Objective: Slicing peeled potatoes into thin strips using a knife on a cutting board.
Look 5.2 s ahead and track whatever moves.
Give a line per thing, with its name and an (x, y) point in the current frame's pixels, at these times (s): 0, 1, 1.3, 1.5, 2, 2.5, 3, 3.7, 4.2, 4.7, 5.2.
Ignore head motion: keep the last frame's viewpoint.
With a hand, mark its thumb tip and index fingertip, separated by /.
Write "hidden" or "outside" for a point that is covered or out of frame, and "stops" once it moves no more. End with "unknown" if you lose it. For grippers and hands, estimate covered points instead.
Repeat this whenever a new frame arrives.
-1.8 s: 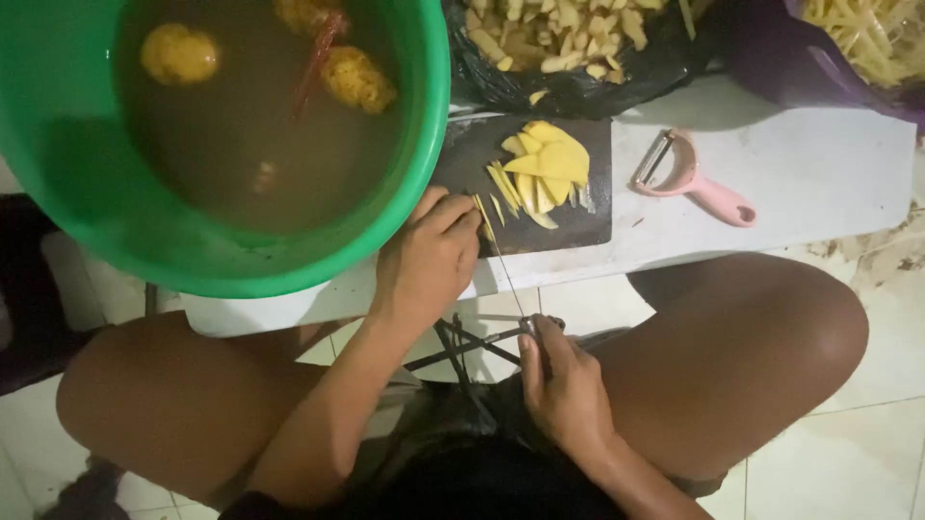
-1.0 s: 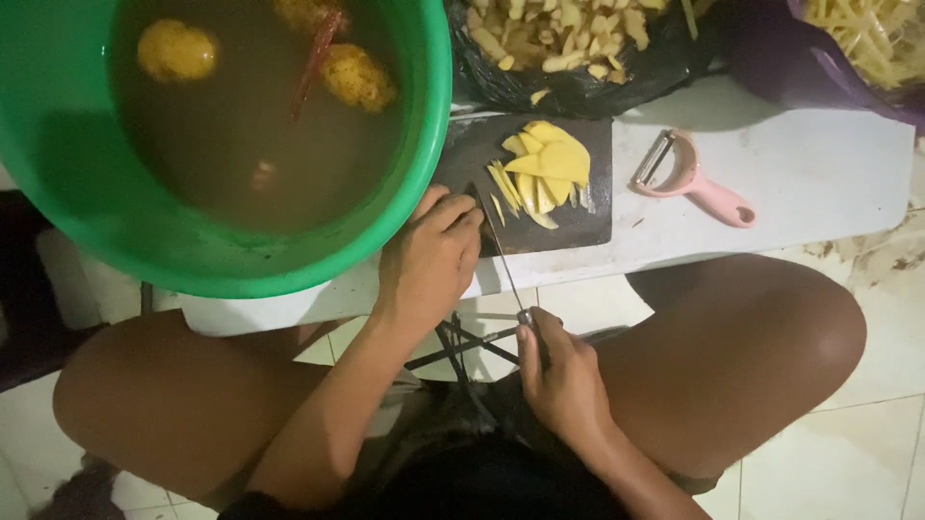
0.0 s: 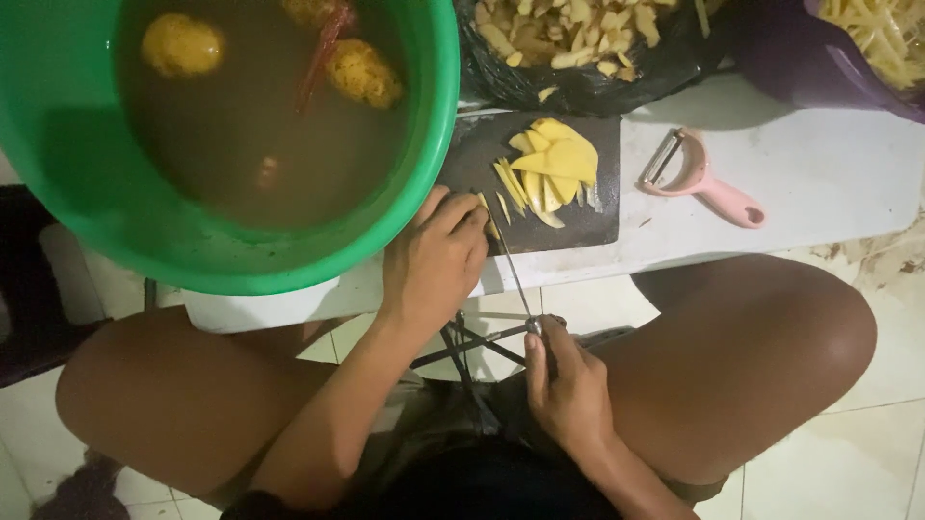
left hand: (478, 232)/(482, 216) (480, 230)/(480, 221) (478, 236)/(480, 213) (479, 237)/(479, 213) (479, 234)/(480, 218) (480, 232)/(480, 222) (479, 232)/(482, 221) (479, 235)/(481, 223) (481, 237)/(479, 226) (483, 232)/(479, 225) (501, 257)/(506, 231)
right hand: (533, 342)/(542, 321) (542, 344)/(548, 321) (534, 344)/(543, 322) (532, 345)/(542, 322) (530, 345)/(541, 322) (533, 337)/(545, 315) (535, 332)/(544, 311) (538, 346)/(546, 323) (533, 341)/(542, 319) (540, 337)/(549, 316) (546, 333)/(559, 305)

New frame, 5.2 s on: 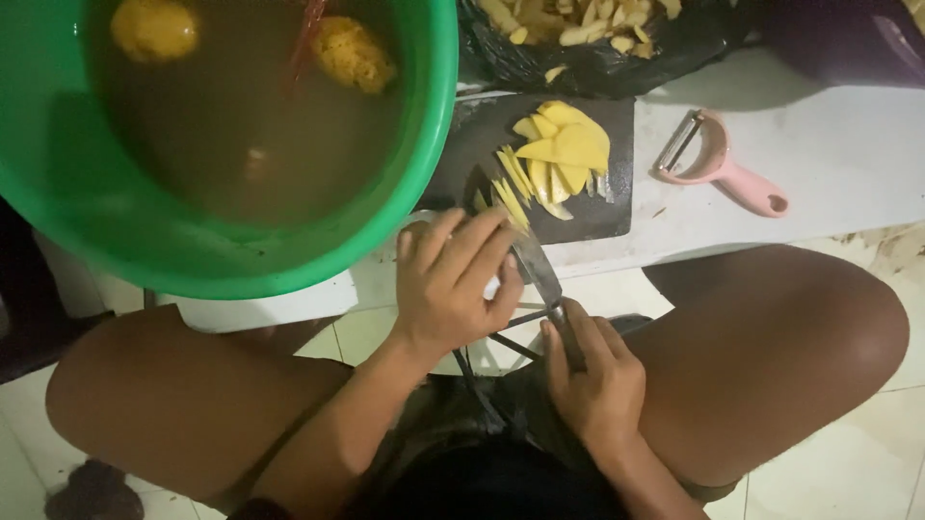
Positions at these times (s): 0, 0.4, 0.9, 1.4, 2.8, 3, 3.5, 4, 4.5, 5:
kitchen knife: (541, 274) (546, 270) (537, 272) (521, 276) (520, 278) (521, 277) (535, 277) (522, 275) (533, 284) (541, 258)
left hand: (505, 251)/(510, 224) (544, 263)/(526, 195) (474, 225)/(475, 222) (478, 227)/(482, 212) (478, 225)/(477, 207) (476, 222)/(476, 207) (479, 221)/(478, 207) (476, 219)/(473, 215) (473, 217)/(473, 218) (530, 251)/(507, 200)
right hand: (552, 328)/(566, 300) (558, 330)/(573, 301) (555, 334)/(556, 310) (543, 333)/(553, 310) (542, 337)/(549, 316) (542, 333)/(550, 313) (554, 334)/(549, 314) (543, 333)/(551, 311) (556, 335)/(562, 313) (547, 306)/(566, 283)

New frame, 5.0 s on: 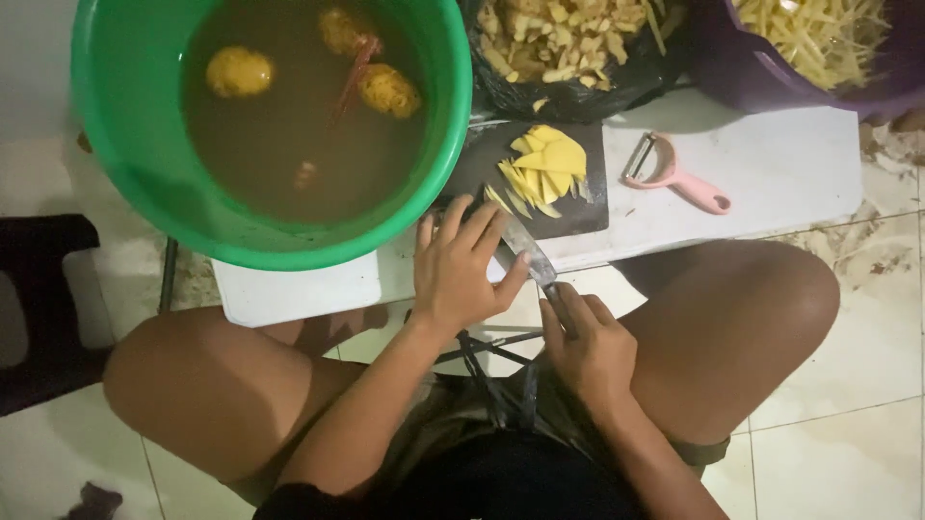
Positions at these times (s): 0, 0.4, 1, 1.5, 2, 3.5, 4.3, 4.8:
kitchen knife: (538, 264) (549, 267) (613, 248) (537, 271) (540, 258) (510, 271) stops
yellow potato slice: hidden hidden hidden (472, 235) (478, 209) hidden (475, 208) (477, 211)
left hand: (529, 251)/(508, 213) (528, 221)/(516, 187) (552, 168)/(568, 136) (459, 237)/(482, 225) (477, 207)/(485, 205) (474, 211)/(478, 207) stops
right hand: (544, 305)/(560, 285) (559, 309)/(569, 290) (619, 299)/(601, 289) (561, 314)/(552, 302) (563, 301)/(555, 293) (527, 314)/(529, 301) stops

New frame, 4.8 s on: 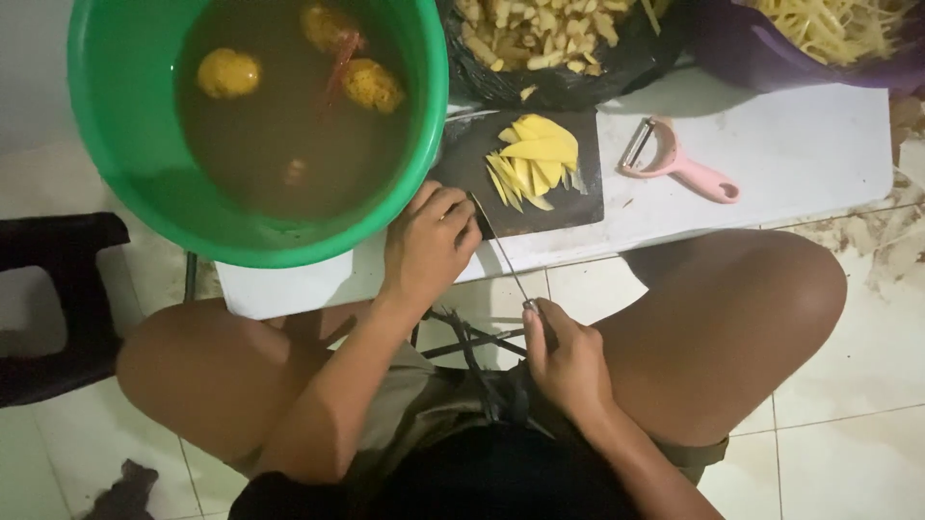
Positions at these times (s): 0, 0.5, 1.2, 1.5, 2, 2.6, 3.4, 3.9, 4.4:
kitchen knife: (512, 273) (510, 276) (519, 275) (510, 276) (507, 272) (509, 276) (514, 277) (510, 276) (527, 258)
right hand: (528, 317)/(533, 303) (528, 318)/(526, 306) (536, 322)/(536, 307) (528, 322)/(528, 306) (526, 316)/(525, 303) (527, 321)/(525, 307) (533, 321)/(533, 309) (526, 317)/(529, 305) (540, 306)/(549, 288)

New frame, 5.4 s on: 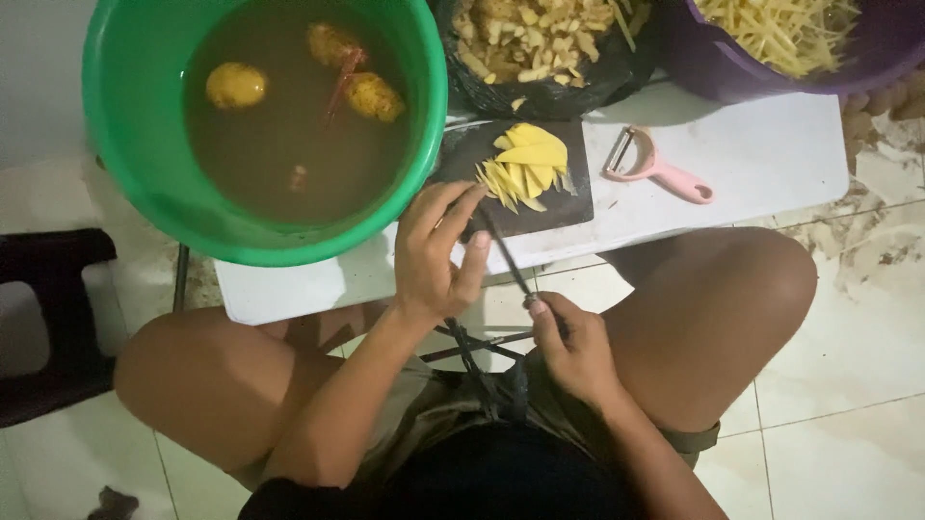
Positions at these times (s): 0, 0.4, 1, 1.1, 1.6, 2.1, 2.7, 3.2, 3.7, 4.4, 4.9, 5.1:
kitchen knife: (515, 270) (526, 262) (606, 240) (605, 239) (607, 240) (521, 260) (517, 257) (502, 264) (501, 263) (513, 265) (500, 270) (498, 271)
left hand: (488, 235)/(491, 186) (474, 211)/(479, 179) (527, 186)/(561, 154) (527, 186)/(561, 150) (547, 176)/(563, 176) (469, 233)/(482, 239) (471, 224)/(474, 213) (466, 216)/(471, 204) stops
right hand: (538, 310)/(524, 303) (554, 301)/(535, 300) (617, 286)/(584, 286) (616, 284)/(584, 287) (618, 285)/(585, 285) (544, 296)/(541, 290) (536, 297)/(535, 289) (515, 301)/(519, 290) (513, 299)/(517, 291) (528, 305)/(531, 297) (510, 307)/(515, 295) (509, 306)/(511, 297)

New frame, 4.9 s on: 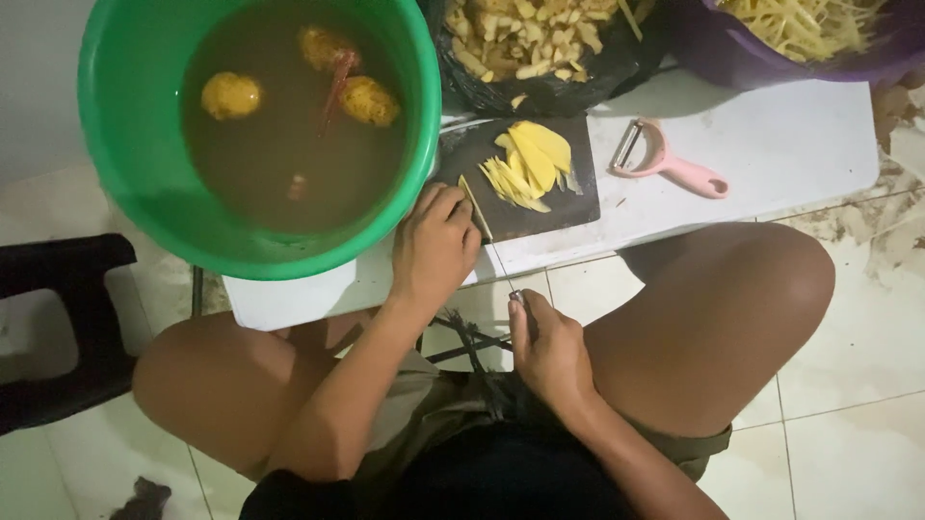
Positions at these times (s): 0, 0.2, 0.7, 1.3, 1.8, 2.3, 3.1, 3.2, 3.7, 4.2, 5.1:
kitchen knife: (503, 269) (502, 269) (500, 264) (513, 267) (500, 262) (513, 257) (529, 256) (533, 255) (551, 244) (565, 236) (495, 272)
left hand: (466, 219)/(470, 205) (466, 217)/(470, 205) (468, 217)/(471, 205) (464, 219)/(470, 212) (463, 217)/(468, 210) (465, 216)/(470, 212) (519, 246)/(521, 204) (518, 242)/(521, 199) (475, 216)/(480, 189) (474, 213)/(482, 195) (460, 226)/(465, 213)
right hand: (513, 307)/(520, 294) (512, 306)/(516, 296) (511, 300)/(517, 293) (527, 306)/(526, 300) (515, 298)/(518, 288) (522, 289)/(532, 278) (535, 299)/(552, 281) (540, 297)/(554, 279) (571, 291)/(544, 293) (604, 274)/(561, 286) (503, 311)/(510, 299)

